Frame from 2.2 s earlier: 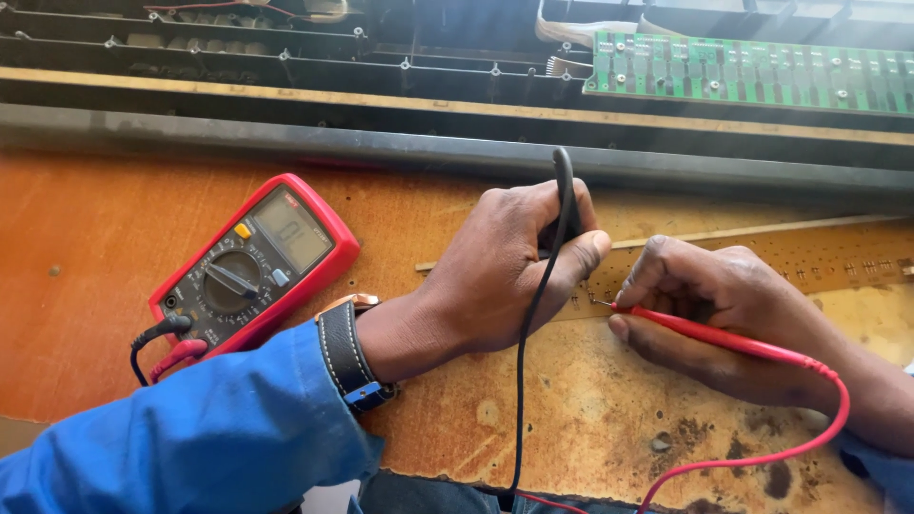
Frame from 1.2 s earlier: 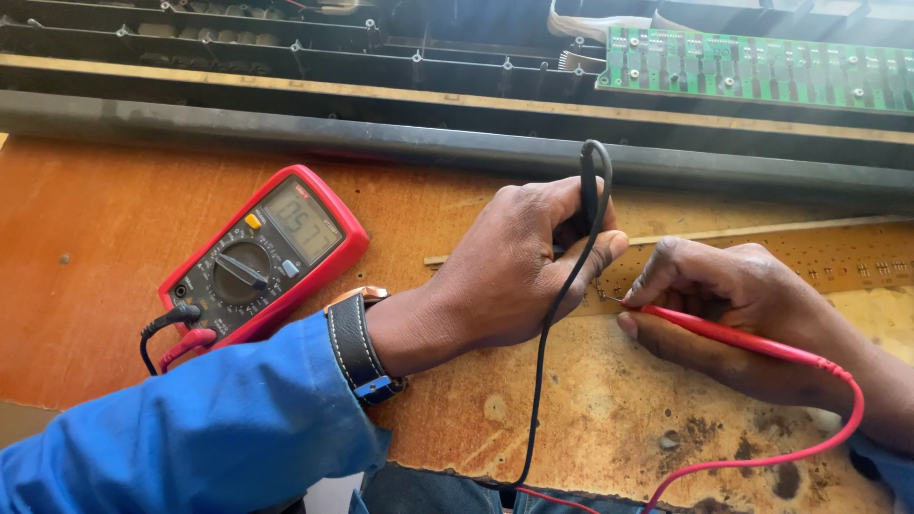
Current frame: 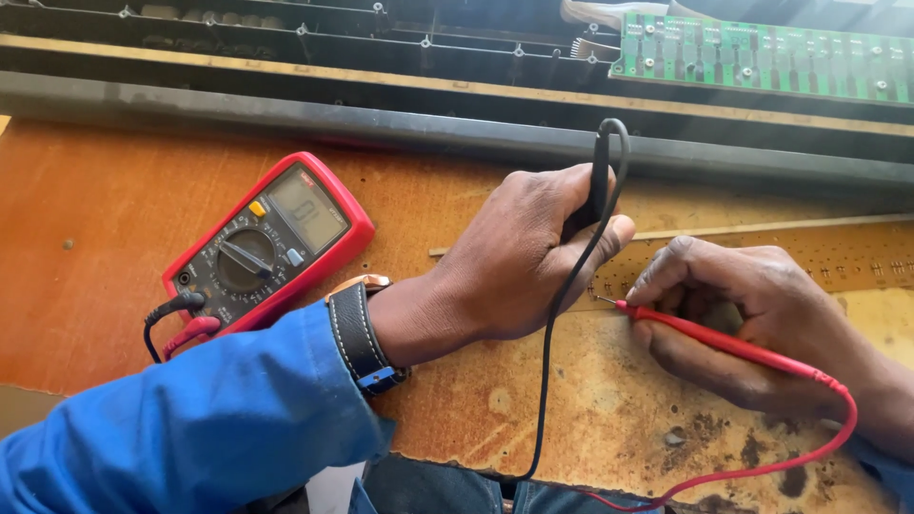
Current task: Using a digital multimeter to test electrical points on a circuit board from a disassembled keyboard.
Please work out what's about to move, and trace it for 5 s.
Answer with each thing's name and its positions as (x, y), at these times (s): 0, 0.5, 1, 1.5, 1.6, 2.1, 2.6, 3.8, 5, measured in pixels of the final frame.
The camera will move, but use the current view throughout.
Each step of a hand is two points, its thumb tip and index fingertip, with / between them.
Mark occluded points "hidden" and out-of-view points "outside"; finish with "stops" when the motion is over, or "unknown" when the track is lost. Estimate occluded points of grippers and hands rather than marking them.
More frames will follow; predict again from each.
black multimeter probe: (598, 186) (602, 189) (604, 188) (598, 186) (600, 186) (607, 190) (618, 203) (613, 199) (607, 209)
red multimeter probe: (721, 340) (722, 338) (721, 337) (719, 338) (719, 337) (718, 335) (747, 331) (728, 336) (725, 339)
left hand: (626, 219)/(574, 236) (634, 224)/(586, 240) (625, 227)/(595, 244) (628, 222)/(583, 236) (625, 225)/(587, 239) (625, 230)/(596, 243) (643, 250)/(622, 254) (624, 242)/(607, 251) (640, 257)/(601, 255)
right hand: (635, 328)/(641, 326) (637, 329)/(644, 324) (635, 329)/(637, 318) (632, 329)/(636, 319) (632, 327)/(637, 320) (633, 328)/(632, 317) (660, 329)/(661, 319) (634, 332)/(651, 330) (634, 334)/(645, 329)

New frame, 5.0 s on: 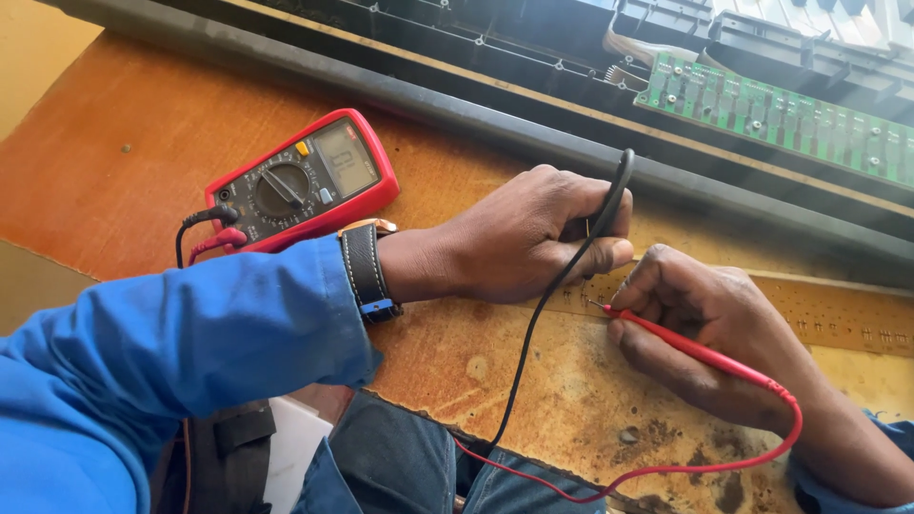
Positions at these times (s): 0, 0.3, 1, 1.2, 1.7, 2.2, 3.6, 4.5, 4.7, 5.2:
right hand: (614, 333)/(625, 330) (614, 333)/(630, 331) (614, 332)/(627, 331) (615, 334)/(627, 333) (619, 333)/(641, 335) (612, 336)/(623, 331) (616, 344)/(615, 327) (610, 342)/(612, 325) stops

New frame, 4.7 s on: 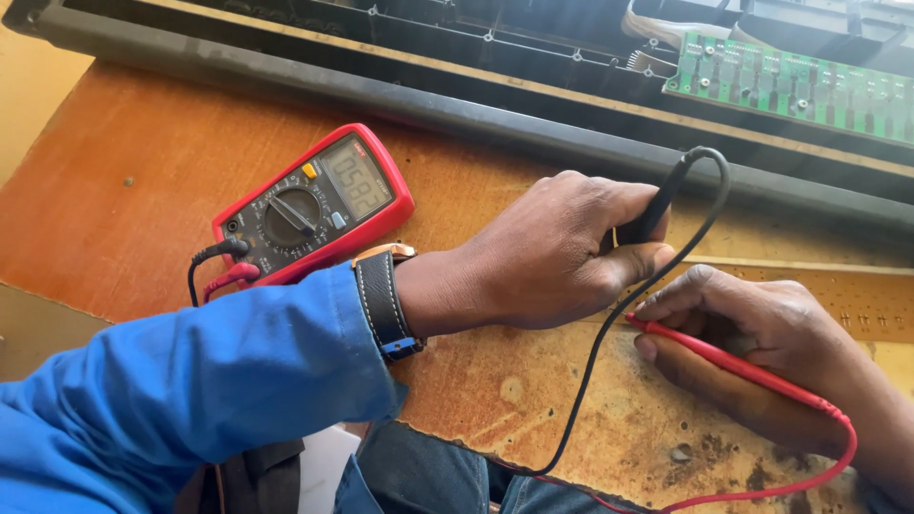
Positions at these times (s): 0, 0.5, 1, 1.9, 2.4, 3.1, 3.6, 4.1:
black multimeter probe: (657, 208) (655, 206) (652, 203) (655, 212) (656, 211) (638, 197) (562, 184) (550, 208)
red multimeter probe: (731, 363) (733, 362) (730, 363) (732, 363) (732, 362) (709, 366) (706, 346) (710, 345)
left hand: (660, 254)/(629, 251) (664, 249)/(628, 252) (662, 247)/(615, 250) (664, 252)/(613, 250) (662, 252)/(612, 253) (657, 230)/(645, 235) (621, 227)/(598, 222) (604, 259)/(575, 250)
right hand: (651, 355)/(645, 326) (646, 355)/(645, 326) (647, 352)/(641, 325) (652, 354)/(650, 326) (651, 351)/(649, 327) (634, 358)/(628, 325) (626, 330)/(634, 325) (624, 336)/(633, 333)

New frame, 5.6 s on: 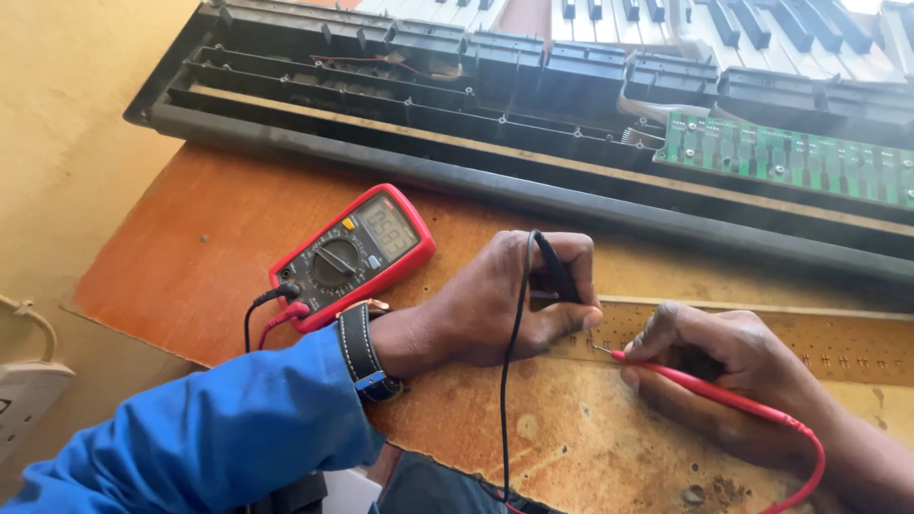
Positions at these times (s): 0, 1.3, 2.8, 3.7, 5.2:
red multimeter probe: (706, 390) (689, 411) (685, 407) stops
right hand: (629, 377)/(635, 378) (610, 384)/(633, 389) (603, 384)/(623, 381) stops

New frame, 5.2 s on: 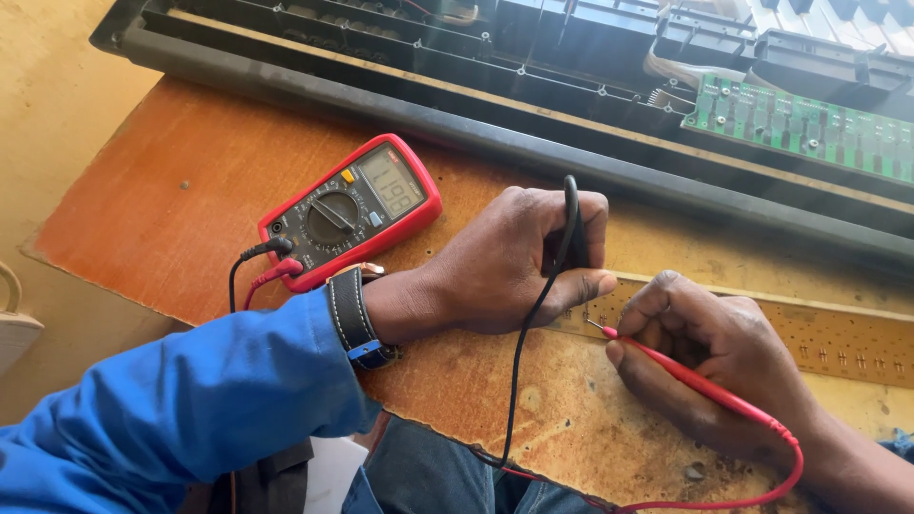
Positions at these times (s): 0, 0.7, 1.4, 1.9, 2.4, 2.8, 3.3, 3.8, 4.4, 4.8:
red multimeter probe: (694, 378) (691, 377) (691, 380) (678, 372) stops
left hand: (618, 284)/(581, 273) (613, 285)/(582, 274) (614, 284)/(583, 272) (609, 272)/(580, 265) stops
right hand: (609, 352)/(628, 349) (609, 352)/(621, 347) (610, 354)/(623, 350) (612, 360)/(605, 338) stops

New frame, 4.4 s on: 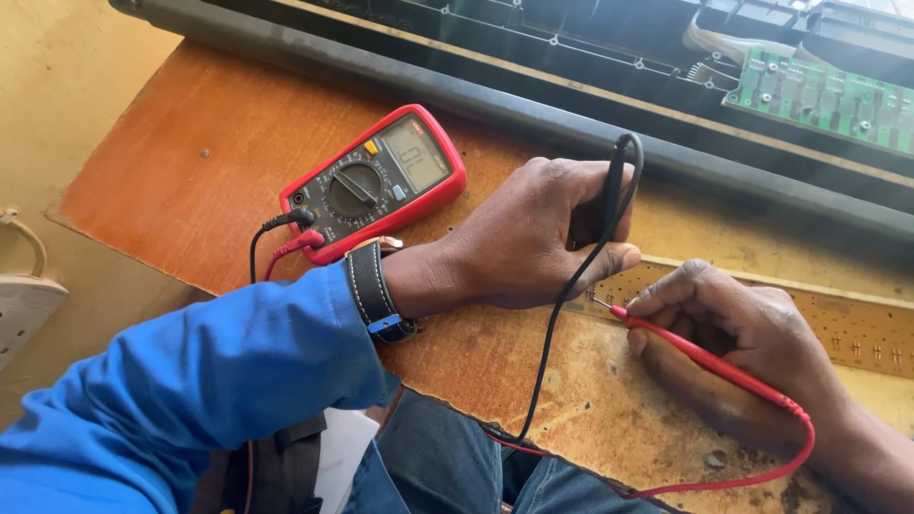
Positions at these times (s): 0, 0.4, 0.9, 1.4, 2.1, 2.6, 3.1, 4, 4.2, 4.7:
black multimeter probe: (610, 200) (610, 196) (608, 197) (608, 195) (604, 190) (607, 192) (606, 193) (599, 185) (594, 179) (580, 173)
red multimeter probe: (708, 360) (708, 360) (706, 359) (705, 358) (699, 358) (699, 357) (699, 357) (659, 372) (663, 363) (670, 362)
left hand: (635, 256)/(607, 244) (635, 254)/(604, 241) (633, 254)/(603, 241) (632, 257)/(605, 242) (628, 251)/(598, 240) (631, 254)/(602, 240) (630, 255)/(601, 241) (631, 236)/(605, 226) (633, 227)/(602, 225) (581, 225)/(589, 218)
right hand: (641, 341)/(633, 324) (638, 341)/(632, 323) (636, 341)/(628, 323) (637, 341)/(629, 321) (630, 345)/(624, 323) (632, 341)/(623, 321) (628, 341)/(622, 321) (584, 354)/(577, 341) (588, 345)/(585, 326) (593, 339)/(593, 326)

